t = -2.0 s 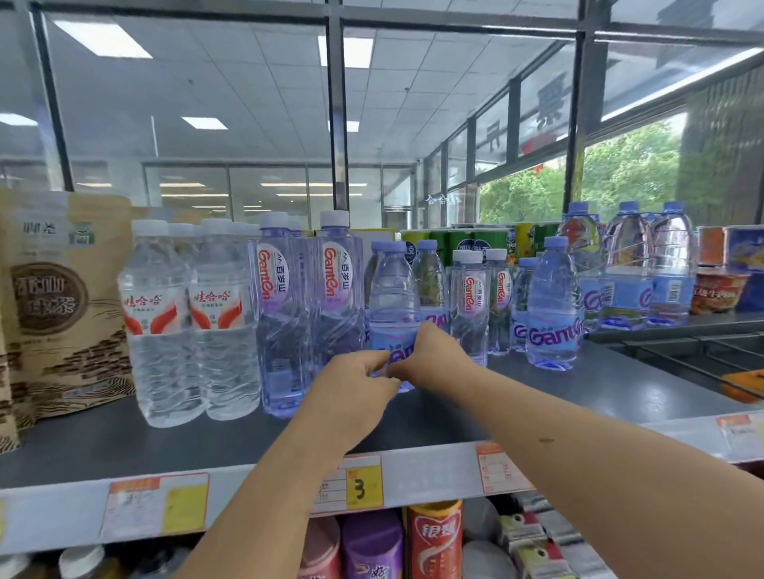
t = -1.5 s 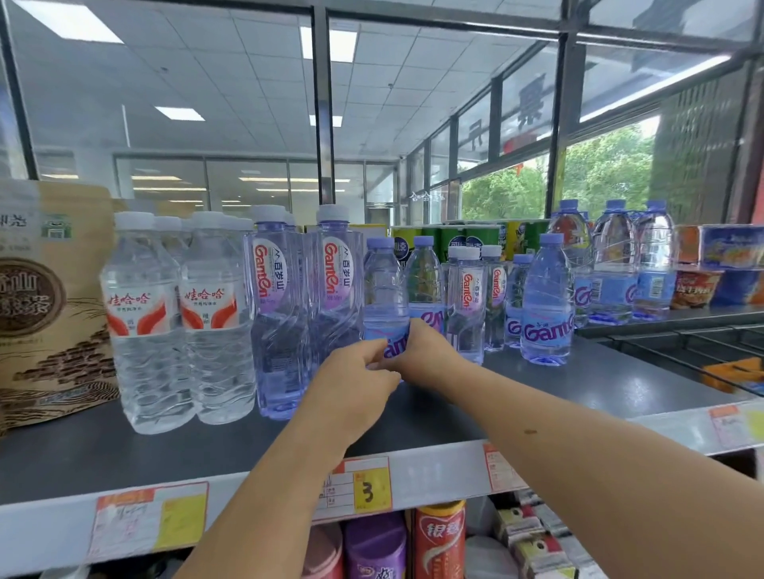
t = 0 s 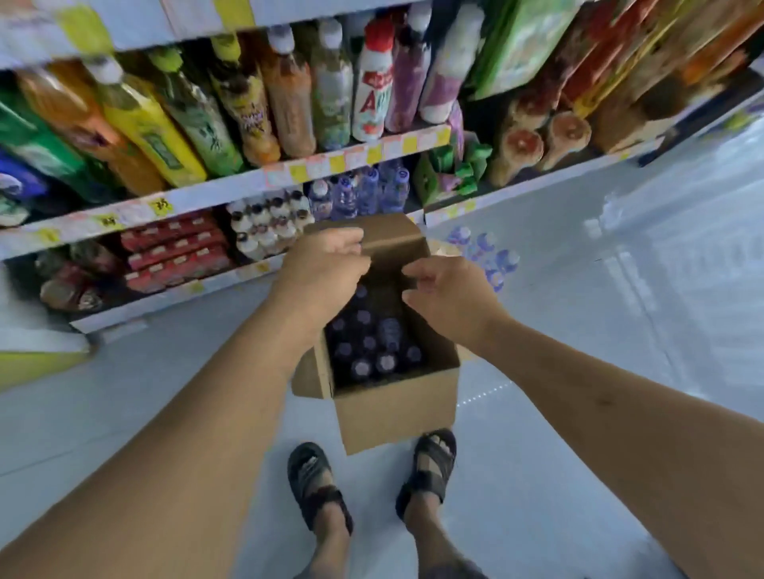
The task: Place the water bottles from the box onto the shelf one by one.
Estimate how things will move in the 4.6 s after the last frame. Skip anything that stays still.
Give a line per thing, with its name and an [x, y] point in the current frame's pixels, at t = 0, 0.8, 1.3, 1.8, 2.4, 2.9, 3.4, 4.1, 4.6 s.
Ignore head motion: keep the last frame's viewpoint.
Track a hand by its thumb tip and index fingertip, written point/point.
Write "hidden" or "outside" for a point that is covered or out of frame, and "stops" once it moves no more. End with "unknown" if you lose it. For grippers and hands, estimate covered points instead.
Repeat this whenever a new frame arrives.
blue-capped Ganten water bottle: [389, 334] [387, 316] [395, 263] hidden hidden hidden hidden hidden hidden
left hand: [371, 256]/[366, 225] [372, 289]/[369, 274] [372, 277]/[383, 234] unknown
right hand: [401, 293]/[399, 274] [393, 327]/[391, 325] [421, 251]/[423, 245] unknown

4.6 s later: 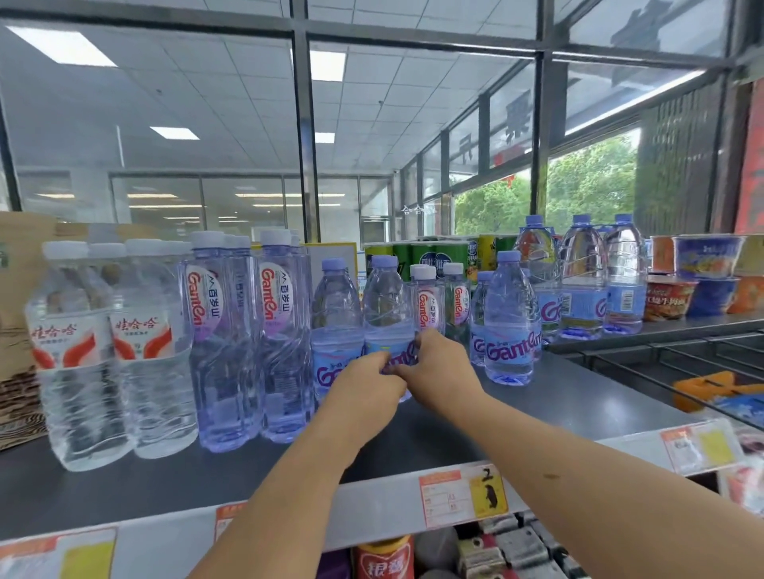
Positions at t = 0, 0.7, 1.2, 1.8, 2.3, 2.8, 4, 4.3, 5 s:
blue-capped Ganten water bottle: outside outside outside outside outside outside hidden hidden [530, 421]
left hand: [398, 383]/[411, 370] [447, 508]/[431, 434] outside outside outside outside unknown
right hand: [387, 365]/[415, 356] [493, 521]/[495, 464] outside outside outside outside unknown

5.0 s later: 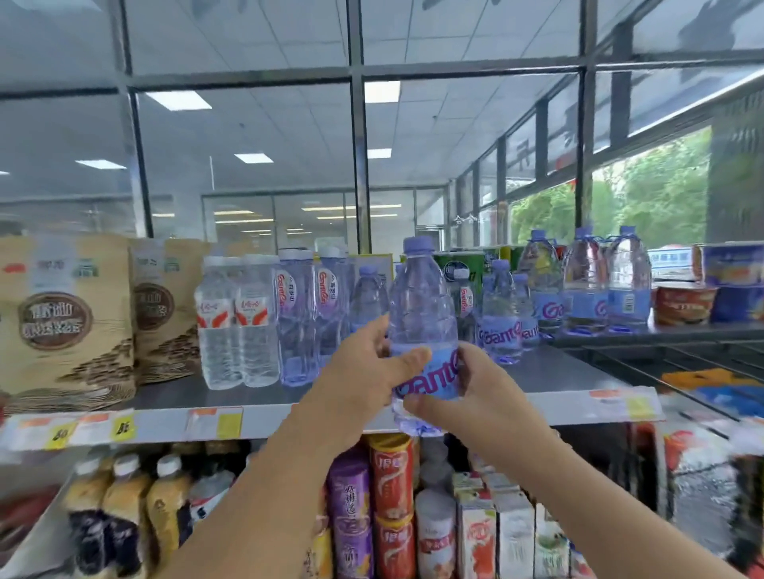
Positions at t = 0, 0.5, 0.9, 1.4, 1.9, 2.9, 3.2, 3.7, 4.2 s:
blue-capped Ganten water bottle: [423, 337] [385, 333] [368, 328] stops
left hand: [429, 348]/[405, 319] [359, 347]/[364, 333] [361, 358]/[359, 339] [363, 351]/[360, 333] [429, 498]/[420, 465] outside outside outside outside
right hand: [405, 400]/[422, 362] [358, 372]/[391, 344] [358, 361]/[380, 348] [354, 363]/[381, 338] [423, 523]/[437, 473] outside outside outside outside

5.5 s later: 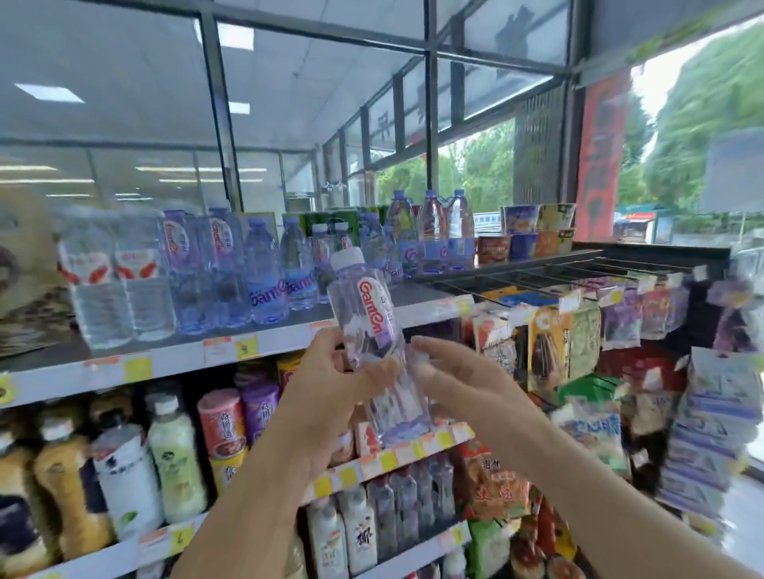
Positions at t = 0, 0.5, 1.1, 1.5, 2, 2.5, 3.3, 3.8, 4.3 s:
slim white-capped Ganten water bottle: [377, 346] [411, 321] [376, 266] [356, 272] [349, 268] [344, 266] stops
left hand: [406, 362]/[378, 334] [435, 336]/[415, 304] [367, 266]/[354, 254] [344, 271]/[339, 263] [357, 263]/[361, 269] [356, 263]/[359, 266] [351, 257]/[361, 269] [396, 403]/[404, 411] outside
right hand: [410, 365]/[403, 337] [405, 354]/[401, 326] [371, 287]/[381, 274] [343, 288]/[354, 282] [351, 278]/[361, 278] [356, 281]/[354, 285] [346, 281]/[359, 291] [404, 443]/[407, 438] outside

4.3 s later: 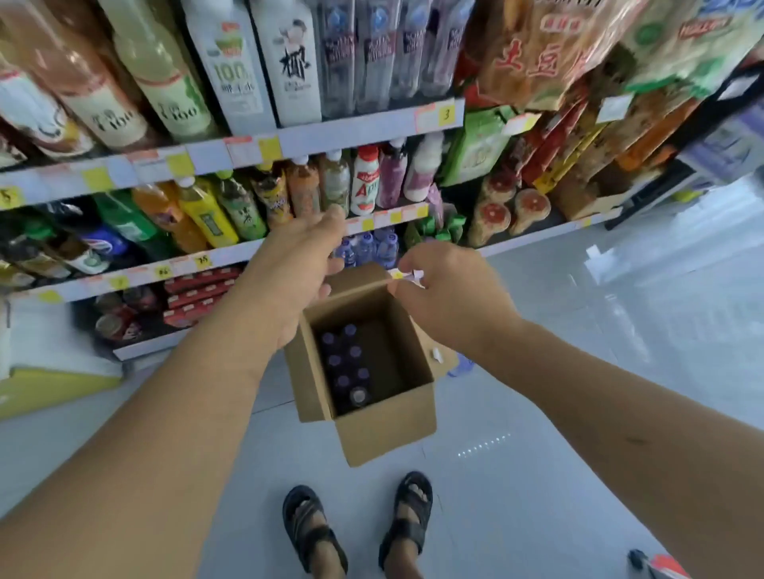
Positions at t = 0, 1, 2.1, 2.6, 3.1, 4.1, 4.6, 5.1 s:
left hand: [337, 203]/[341, 210] [341, 329]/[342, 322] unknown
right hand: [393, 275]/[405, 274] [351, 394]/[347, 394] unknown

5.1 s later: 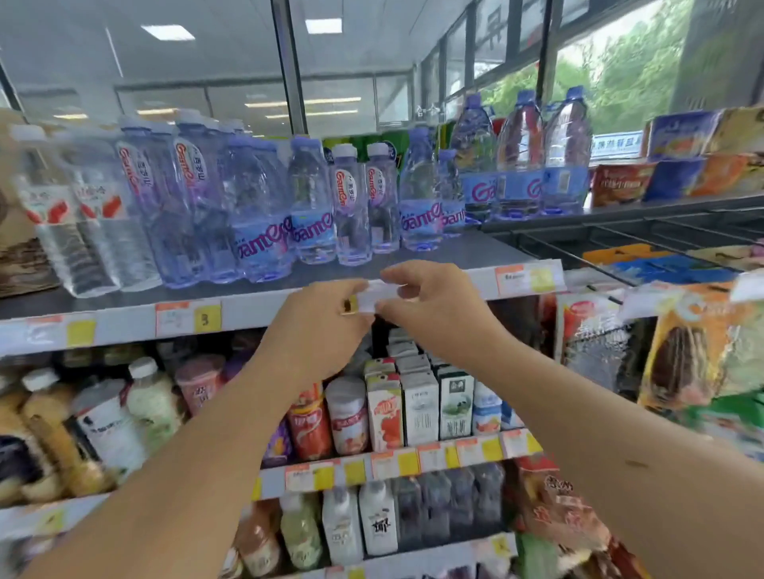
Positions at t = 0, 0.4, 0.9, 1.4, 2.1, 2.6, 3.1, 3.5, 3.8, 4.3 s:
blue-capped Ganten water bottle: outside outside outside outside outside outside [346, 479] [483, 328] [454, 253] [463, 178]
left hand: [367, 310]/[371, 277] [388, 525]/[386, 481] outside outside outside outside [388, 431]/[373, 362] [473, 324]/[451, 266] [467, 254]/[448, 210] [397, 223]/[396, 196]
right hand: [380, 300]/[380, 271] [401, 532]/[395, 498] outside outside outside outside [425, 454]/[386, 440] [472, 399]/[470, 323] [425, 311]/[448, 247] [451, 217]/[487, 185]

